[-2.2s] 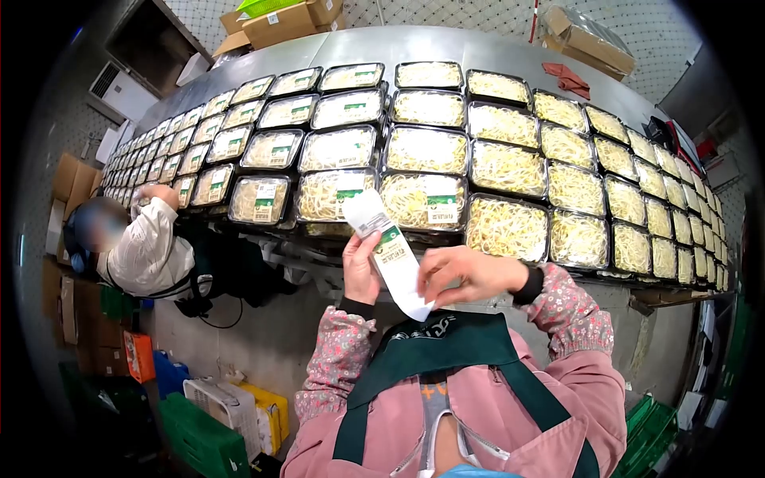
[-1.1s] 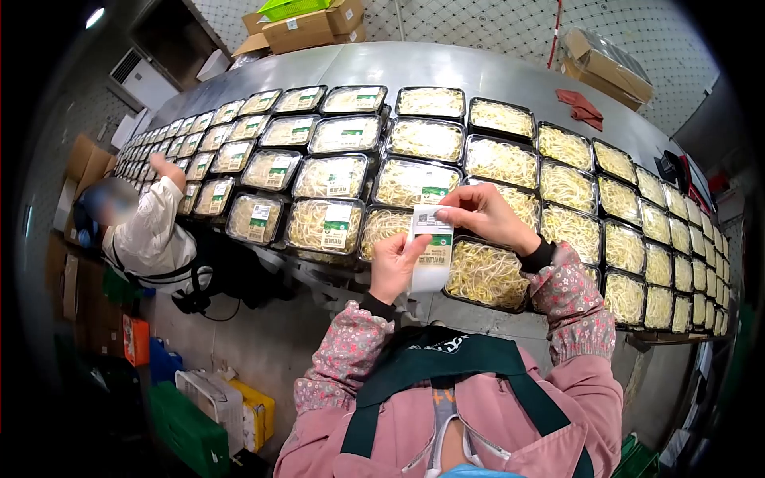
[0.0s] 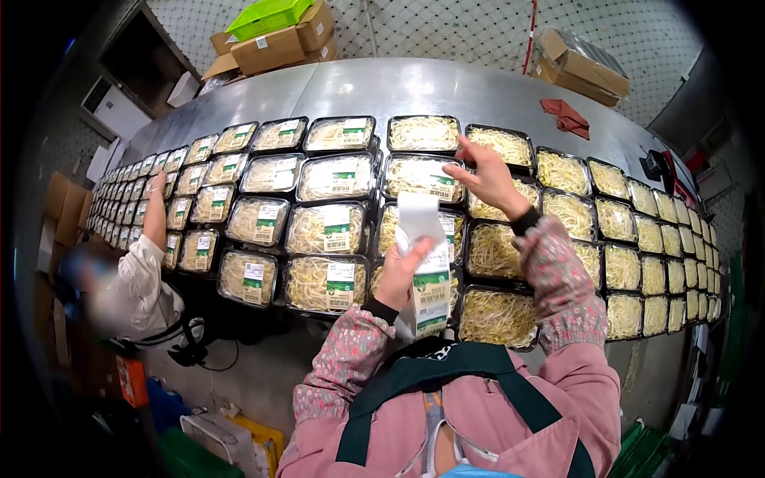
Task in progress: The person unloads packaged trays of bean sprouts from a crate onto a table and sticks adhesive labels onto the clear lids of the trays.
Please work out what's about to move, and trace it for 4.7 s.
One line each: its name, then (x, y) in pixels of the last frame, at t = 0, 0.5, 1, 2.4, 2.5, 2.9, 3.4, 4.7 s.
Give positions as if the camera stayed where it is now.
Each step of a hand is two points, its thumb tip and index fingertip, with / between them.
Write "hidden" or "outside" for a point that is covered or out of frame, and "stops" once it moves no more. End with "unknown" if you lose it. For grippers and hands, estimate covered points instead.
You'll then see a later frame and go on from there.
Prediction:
label backing strip: (424, 263) (449, 266) (459, 274) (508, 258) (512, 249) (516, 261) (528, 280) (532, 314)
green and white label: hidden (442, 254) (451, 238) (437, 132) stops
green and white label: hidden hidden hidden (521, 221) (524, 189) (513, 147) stops
green and white label: hidden hidden hidden hidden hidden (496, 230) (519, 248) (523, 203)
left hand: (428, 240)/(433, 236) (431, 232)/(375, 184) (470, 231)/(455, 215) (534, 214)/(510, 181) (536, 212)/(520, 192) (527, 218)/(523, 210) (538, 242)/(532, 248) (534, 316)/(527, 297)
right hand: (449, 178)/(454, 148) (467, 237)/(470, 214) (482, 236)/(480, 230) (536, 209)/(532, 205) (538, 174)/(535, 173) (515, 142)/(518, 136) (554, 204)/(551, 205) (555, 275)/(548, 264)

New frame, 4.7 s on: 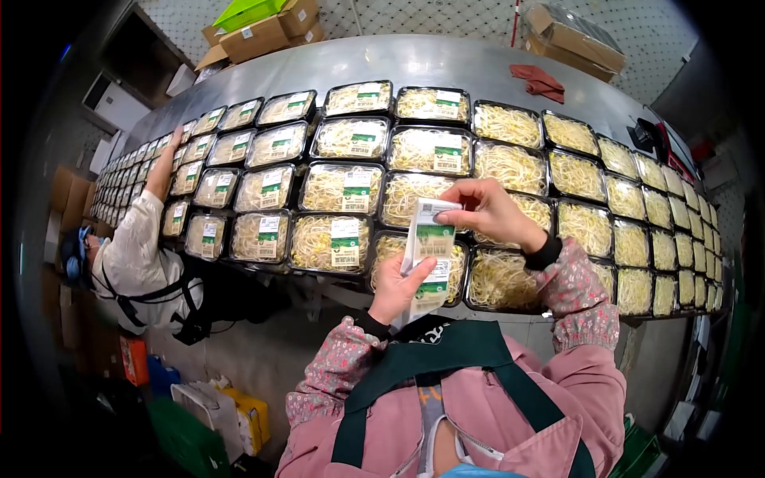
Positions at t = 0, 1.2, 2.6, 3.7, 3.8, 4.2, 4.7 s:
label backing strip: (428, 261) (405, 347) (529, 365) (551, 320) (545, 323) (532, 292) (553, 271)
green and white label: (435, 229) (445, 205) stops
green and white label: hidden (409, 327) (434, 270) stops
green and white label: hidden hidden (552, 317) (527, 282) stops
green and white label: hidden hidden hidden (557, 272) (555, 227) (539, 223) hidden
green and white label: hidden hidden hidden hidden hidden (519, 248) (536, 230)
left hand: (432, 264)/(430, 245) (410, 344)/(403, 316) (522, 395)/(523, 379) (555, 337)/(552, 320) (548, 343)/(546, 326) (540, 306)/(538, 289) (564, 250)/(557, 233)
right hand: (446, 213)/(443, 204) (416, 342)/(417, 336) (566, 310)/(565, 307) (576, 264)/(575, 260) (571, 224)/(568, 223) (549, 218)/(559, 198) (569, 211)/(566, 209)

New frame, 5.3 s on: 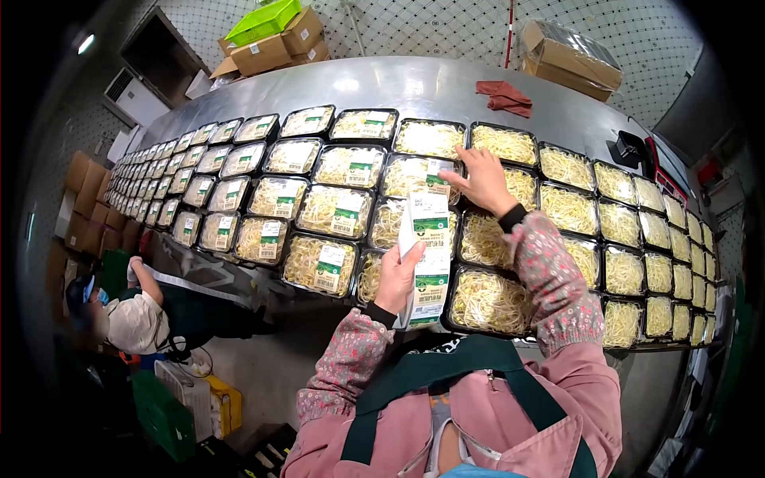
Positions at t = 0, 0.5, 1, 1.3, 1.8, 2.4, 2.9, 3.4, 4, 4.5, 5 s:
label backing strip: (428, 261) (437, 252) (438, 243) (463, 245) (497, 254) (508, 250) (520, 242) (525, 255) (494, 269) (500, 272) (534, 304)
green and white label: (430, 221) (433, 203) (444, 138) stops
green and white label: hidden hidden (441, 199) (476, 198) (502, 198) (519, 145) stops
green and white label: hidden hidden hidden hidden hidden (504, 212) (517, 195) (533, 188) (518, 189) (441, 183) (441, 183)
green and white label: hidden hidden hidden hidden hidden hidden hidden hidden (486, 234) (490, 235) (528, 287)
left hand: (421, 245)/(430, 242) (450, 217)/(439, 201) (445, 229)/(446, 219) (478, 216)/(470, 195) (504, 198)/(502, 196) (522, 225)/(517, 219) (530, 240)/(519, 216) (528, 257)/(524, 246) (498, 265)/(497, 252) (505, 268)/(503, 254) (532, 292)/(525, 273)
right hand: (445, 177)/(454, 157) (444, 180)/(447, 181) (450, 135)/(462, 126) (487, 178)/(484, 179) (512, 200)/(504, 191) (521, 137)/(523, 134) (540, 186)/(532, 174) (551, 177)/(547, 178) (529, 160)/(535, 145) (531, 146)/(527, 128) (549, 282)/(545, 275)

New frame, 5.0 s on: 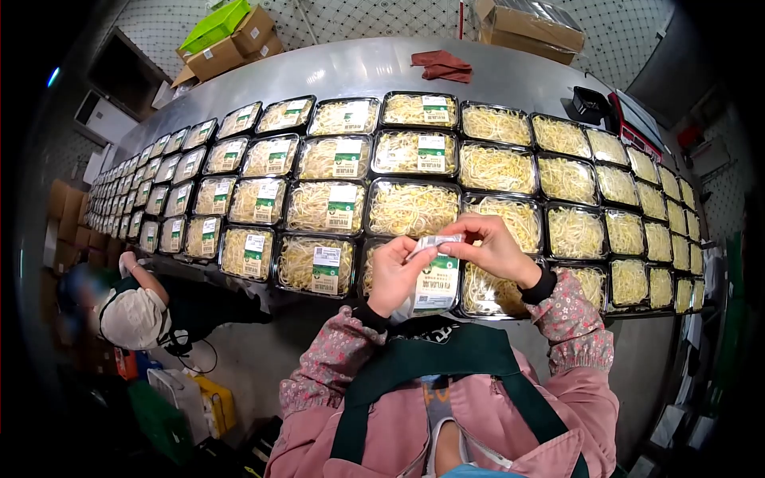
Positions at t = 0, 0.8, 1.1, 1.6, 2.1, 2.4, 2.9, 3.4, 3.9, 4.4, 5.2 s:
label backing strip: (435, 275) (381, 289) (385, 287) (392, 281) (405, 322) (419, 357) (396, 356) (489, 355) (528, 357) (539, 345) (526, 276)
green and white label: (438, 256) (432, 210) stops
green and white label: hidden (379, 270) (384, 270) (394, 264) (409, 314) (435, 267) (424, 282) stops
green and white label: hidden hidden hidden hidden hidden (431, 348) (409, 336) (507, 323) (530, 289) (538, 287) (538, 287)
green and white label: hidden hidden hidden hidden hidden hidden hidden hidden (524, 331) (534, 325) (534, 265)
left hand: (434, 261)/(427, 240) (386, 308)/(386, 285) (390, 308)/(391, 284) (396, 306)/(398, 281) (406, 313)/(404, 293) (412, 379)/(416, 363) (393, 380)/(396, 357) (483, 389)/(480, 356) (531, 373)/(531, 352) (538, 335)/(532, 320) (526, 303)/(525, 280)
right hand: (446, 248)/(443, 241) (435, 210)/(435, 174) (426, 172)/(425, 152) (424, 115)/(420, 103) (419, 311)/(418, 305) (446, 254)/(447, 253) (413, 342)/(408, 311) (526, 324)/(526, 319) (547, 289)/(562, 257) (555, 333)/(552, 325) (555, 227)/(550, 208)

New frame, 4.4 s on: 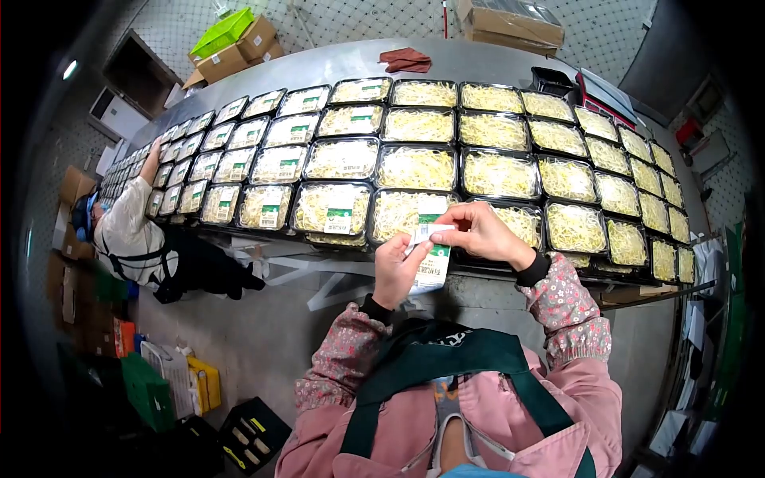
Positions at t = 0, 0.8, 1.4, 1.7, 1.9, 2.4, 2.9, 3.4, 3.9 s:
label backing strip: (428, 258) (413, 192) (427, 201) (417, 177) (428, 168) (440, 169) (442, 147) (496, 155) (502, 163)
green and white label: (432, 245) (435, 192) (437, 161) stops
green and white label: hidden (420, 177) (441, 113) (435, 125) stops
green and white label: hidden hidden (431, 178) (414, 141) (430, 131) (448, 75) (439, 93) stops
green and white label: hidden hidden hidden hidden hidden (447, 128) (441, 106) (506, 113) (508, 96)
left hand: (430, 249)/(424, 235) (412, 215)/(416, 199) (429, 201)/(430, 191) (420, 165)/(418, 156) (432, 156)/(423, 145) (449, 160)/(448, 157) (454, 141)/(452, 136) (508, 137)/(502, 136) (507, 144)/(497, 139)
right hand: (436, 238)/(436, 233) (432, 143)/(433, 133) (445, 98)/(448, 103) (437, 114)/(446, 96) (440, 109)/(436, 104) (452, 67)/(453, 71) (451, 71)/(446, 70) (518, 97)/(516, 99) (512, 87)/(517, 76)

